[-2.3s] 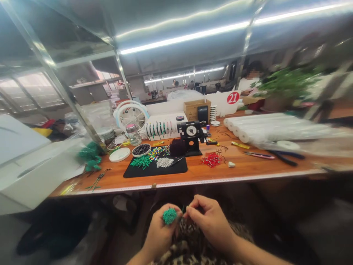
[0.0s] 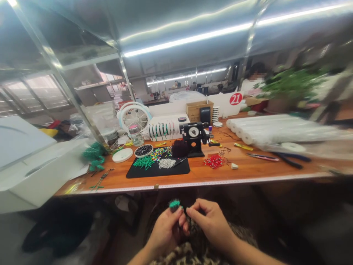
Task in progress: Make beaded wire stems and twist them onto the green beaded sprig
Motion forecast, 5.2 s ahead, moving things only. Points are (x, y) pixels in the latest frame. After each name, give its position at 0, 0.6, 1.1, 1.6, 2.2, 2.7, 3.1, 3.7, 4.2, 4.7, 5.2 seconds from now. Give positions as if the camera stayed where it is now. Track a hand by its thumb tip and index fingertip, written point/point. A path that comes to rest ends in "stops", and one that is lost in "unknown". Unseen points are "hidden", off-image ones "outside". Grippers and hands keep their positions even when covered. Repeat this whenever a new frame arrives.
green beaded sprig: (174, 205) (163, 201) (177, 209) (173, 208) (166, 208) (167, 207) (170, 211) (149, 195) (177, 208) (167, 205) (166, 205)
left hand: (185, 207)/(181, 224) (171, 201)/(168, 210) (186, 212)/(186, 218) (182, 210)/(181, 217) (175, 208)/(174, 224) (176, 209)/(174, 221) (179, 212)/(177, 217) (161, 198)/(158, 205) (185, 211)/(186, 214) (177, 208)/(172, 219) (176, 209)/(170, 221)
right hand: (185, 207)/(190, 220) (189, 227)/(192, 237) (182, 204)/(185, 215) (180, 206)/(184, 215) (180, 216)/(182, 227) (178, 220)/(181, 230) (179, 215)/(179, 220) (188, 229)/(195, 237) (181, 207)/(185, 217) (186, 208)/(184, 213) (185, 214)/(185, 223)

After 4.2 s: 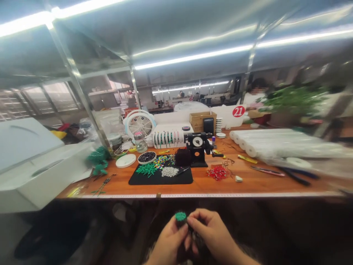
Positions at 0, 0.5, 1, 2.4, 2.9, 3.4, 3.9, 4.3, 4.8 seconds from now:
green beaded sprig: (180, 217) (170, 213) (169, 214) (180, 219) (167, 213) (176, 219) (170, 217) (172, 219) (175, 225)
left hand: (189, 221)/(189, 225) (181, 217)/(175, 229) (179, 218)/(172, 231) (187, 223)/(182, 227) (177, 213)/(174, 219) (187, 222)/(185, 232) (182, 218)/(180, 225) (182, 219)/(179, 229) (185, 223)/(186, 228)
right hand: (185, 216)/(188, 227) (190, 218)/(188, 223) (189, 224)/(188, 234) (185, 240)/(186, 251) (190, 226)/(195, 238) (187, 219)/(190, 230) (190, 228)/(194, 240) (189, 222)/(192, 234) (186, 239)/(190, 233)

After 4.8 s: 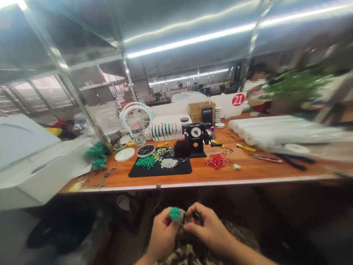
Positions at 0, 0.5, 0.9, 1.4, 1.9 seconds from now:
green beaded sprig: (175, 214) (176, 218) (151, 204) (189, 225) hidden
left hand: (184, 212)/(185, 216) (185, 215)/(188, 217) (161, 200)/(162, 199) (198, 226)/(197, 238) unknown
right hand: (185, 226)/(189, 221) (191, 213)/(191, 220) (228, 193)/(229, 207) (201, 231)/(205, 238) (244, 216)/(254, 228)

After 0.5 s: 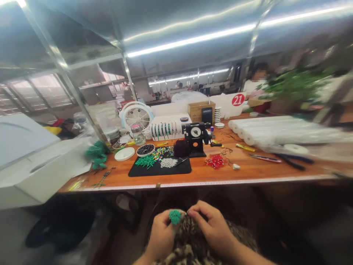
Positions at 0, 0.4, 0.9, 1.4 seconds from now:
green beaded sprig: (175, 217) (150, 203) (188, 224) hidden
left hand: (184, 214)/(187, 216) (161, 199)/(162, 198) (197, 225)/(196, 237) unknown
right hand: (190, 213)/(191, 219) (227, 192)/(228, 206) (200, 230)/(204, 236) (243, 215)/(252, 227)

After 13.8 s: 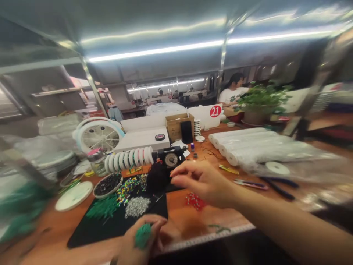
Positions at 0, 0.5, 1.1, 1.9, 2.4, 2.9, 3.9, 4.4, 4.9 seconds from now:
green beaded sprig: hidden (138, 229) (101, 186) (102, 213) (104, 252) (141, 227) hidden hidden (136, 229)
thin wire piece: (169, 179) (160, 230) hidden hidden (157, 235) (157, 223) hidden hidden (158, 227)
right hand: (178, 175)/(174, 174) (164, 233)/(169, 232) (155, 242)/(160, 250) (156, 242)/(160, 250) (160, 235)/(164, 240) (162, 227)/(161, 228) unknown

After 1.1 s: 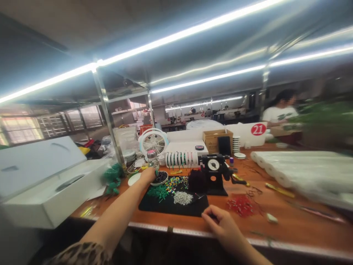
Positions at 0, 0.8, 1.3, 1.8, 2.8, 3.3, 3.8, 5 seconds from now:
green beaded sprig: (156, 172) (164, 184) (173, 201) (192, 199) hidden hidden (189, 199) hidden
thin wire piece: hidden hidden (204, 208) (204, 200) hidden hidden (206, 203) (204, 201)
right hand: (203, 213)/(206, 222) (203, 214)/(206, 222) (207, 208)/(210, 214) (209, 202)/(207, 206) unknown

